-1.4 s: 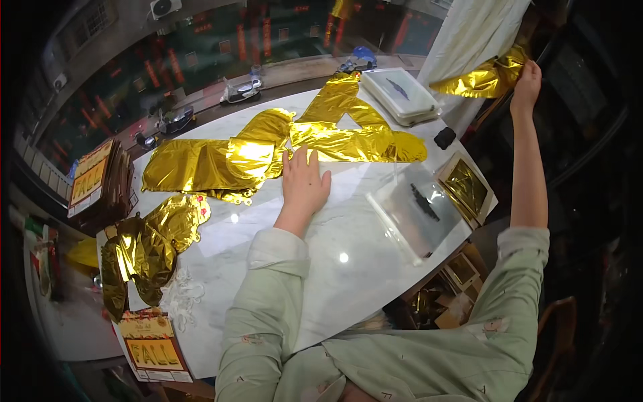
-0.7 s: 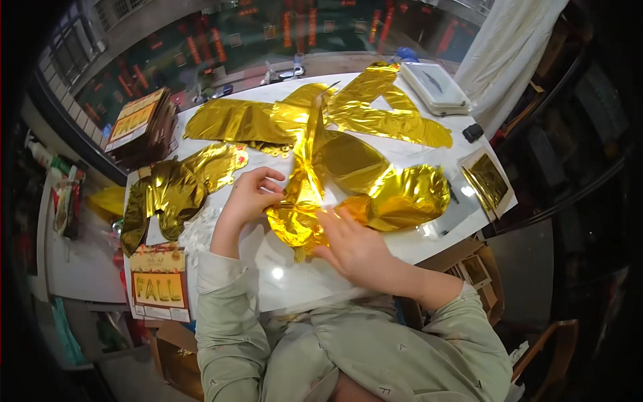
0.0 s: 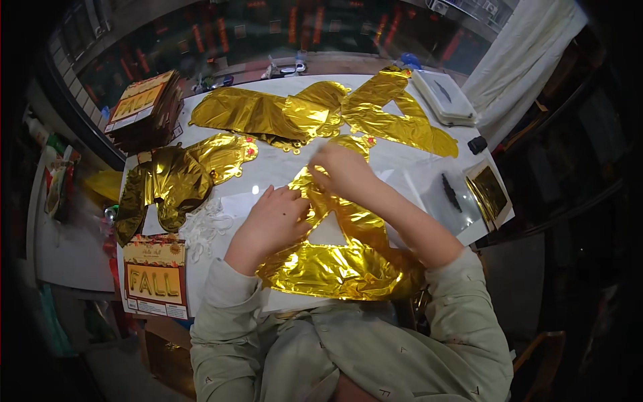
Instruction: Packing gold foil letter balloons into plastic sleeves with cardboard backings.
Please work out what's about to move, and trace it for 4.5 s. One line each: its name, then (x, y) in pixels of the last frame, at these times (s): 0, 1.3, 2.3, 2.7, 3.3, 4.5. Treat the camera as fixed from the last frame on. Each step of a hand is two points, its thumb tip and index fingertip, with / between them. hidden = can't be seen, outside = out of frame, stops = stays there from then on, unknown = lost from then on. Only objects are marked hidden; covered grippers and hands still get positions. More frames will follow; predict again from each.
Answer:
gold foil letter A balloon: (337, 226) (324, 201) (324, 201) (324, 201) (324, 201) (346, 223)
gold foil letter L balloon: (273, 113) (269, 112) (270, 109) (270, 111) (270, 109) (462, 270)
left hand: (304, 225)/(302, 208) (294, 159)/(294, 146) (298, 158)/(292, 138) (296, 160)/(290, 142) (298, 158)/(286, 138) (335, 200)/(353, 144)
right hand: (311, 174)/(314, 171) (308, 137)/(309, 136) (310, 127)/(306, 123) (303, 142)/(309, 138) (300, 111)/(304, 109) (438, 323)/(487, 292)

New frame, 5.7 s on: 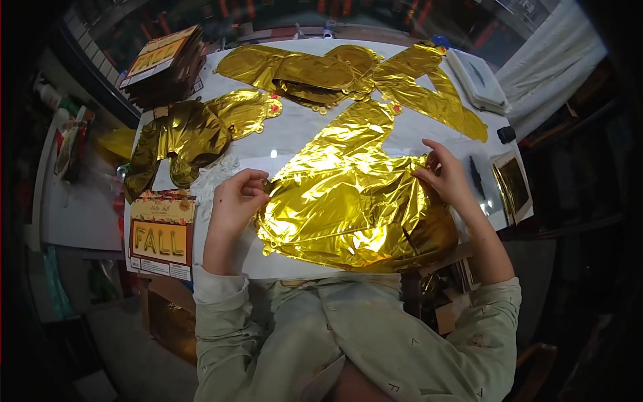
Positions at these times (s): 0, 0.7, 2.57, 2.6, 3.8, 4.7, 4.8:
gold foil letter L balloon: (342, 196) (334, 197) (321, 190) stops
gold foil letter F balloon: (191, 133) (191, 133) (175, 142) (177, 140) (390, 201) (383, 267) (380, 255)
left hand: (264, 200)/(265, 176) (261, 218)/(256, 185) (242, 141)/(230, 132) (242, 141)/(228, 133) (257, 161)/(258, 161) (298, 326)/(335, 274) (279, 324)/(315, 257)
right hand: (417, 172)/(423, 142) (395, 218)/(384, 184) (216, 115)/(221, 108) (214, 112)/(218, 104) (432, 229)/(451, 191) (427, 235)/(421, 226) (430, 219)/(428, 215)

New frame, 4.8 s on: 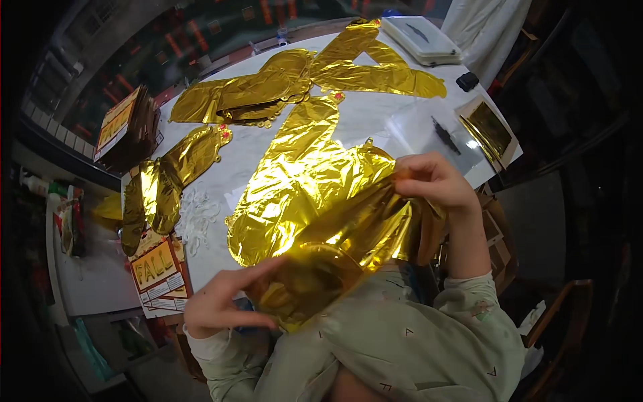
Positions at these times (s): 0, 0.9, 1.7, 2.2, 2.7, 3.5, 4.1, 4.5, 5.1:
gold foil letter F balloon: (340, 246) (332, 210) (336, 213) (337, 213) (336, 214) (335, 213) (338, 211) stops
left hand: (273, 333)/(283, 264) (229, 234)/(234, 227) (237, 236)/(238, 217) (237, 239)/(239, 221) (237, 238)/(240, 222) (233, 233)/(236, 221) unknown
right hand: (395, 194)/(393, 191) (386, 171)/(386, 148) (369, 152)/(365, 143) (366, 154)/(364, 144) (376, 135)/(371, 131) (366, 159)/(358, 152) (404, 158)/(399, 144) (398, 243)/(403, 238) (425, 211)/(414, 207)

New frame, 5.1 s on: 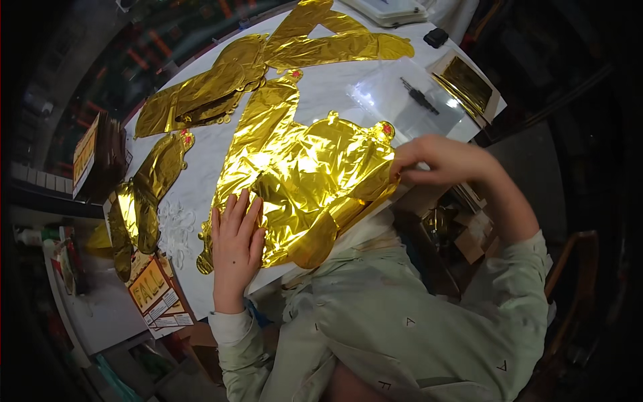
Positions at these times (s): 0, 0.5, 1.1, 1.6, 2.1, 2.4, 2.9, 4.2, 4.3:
left hand: (258, 229)/(258, 200) (262, 231)/(259, 201) (253, 230)/(252, 202) (237, 242)/(242, 220) (296, 218)/(306, 191) (294, 218)/(306, 189) (296, 223)/(310, 189) (291, 222)/(300, 184) (288, 223)/(298, 185)
right hand: (408, 181)/(396, 178) (357, 150)/(355, 151) (413, 192)/(402, 187) (405, 192)/(393, 189) (408, 196)/(397, 193) (408, 190)/(399, 187) (349, 148)/(339, 153) (353, 132)/(356, 131) (351, 132)/(353, 132)

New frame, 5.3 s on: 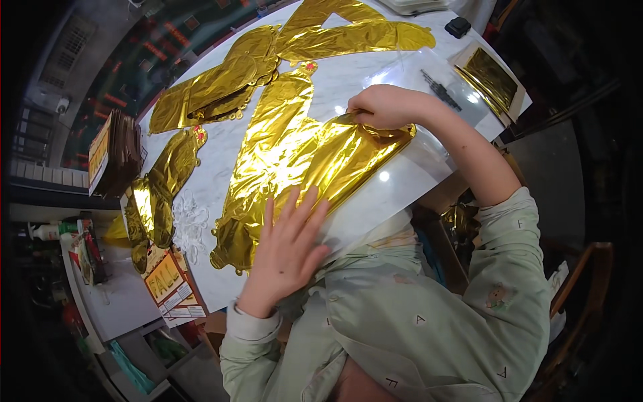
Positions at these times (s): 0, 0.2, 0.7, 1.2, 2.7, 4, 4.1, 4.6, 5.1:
gold foil letter L balloon: (273, 139) (273, 139) (273, 139) (273, 139) (270, 145) (268, 157) stops
gold foil letter F balloon: (321, 176) (323, 176) (318, 173) (318, 172) (307, 187) (302, 193) (303, 192) (304, 181) (304, 181)
left hand: (323, 245)/(320, 200) (332, 245)/(326, 202) (335, 244)/(326, 202) (334, 243)/(321, 198) (254, 233)/(234, 202) (249, 244)/(242, 219) (266, 243)/(258, 214) (328, 232)/(318, 194) (328, 231)/(319, 194)
right hand: (358, 121)/(358, 117) (355, 119)/(356, 116) (350, 122)/(346, 111) (350, 115)/(341, 113) (323, 109)/(313, 96) (328, 182)/(329, 137) (328, 181)/(330, 137) (328, 182)/(333, 136) (343, 151)/(360, 107)

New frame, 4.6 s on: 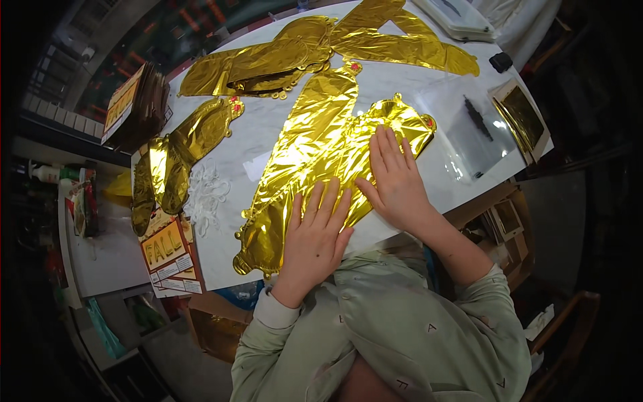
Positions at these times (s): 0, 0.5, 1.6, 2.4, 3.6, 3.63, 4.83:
gold foil letter F balloon: (337, 176) (337, 176) (344, 176) (331, 188) (334, 184) (333, 184) (341, 179)
left hand: (349, 230)/(347, 190) (349, 229)/(348, 190) (346, 228)/(337, 181) (291, 270)/(258, 236) (297, 255)/(260, 224) (297, 255)/(260, 224) (305, 225)/(291, 188)
right hand: (357, 181)/(372, 137) (377, 154)/(400, 116) (362, 119)/(362, 114) (363, 118)/(363, 113) (363, 113)/(357, 110) (362, 113)/(355, 110) (372, 169)/(376, 129)

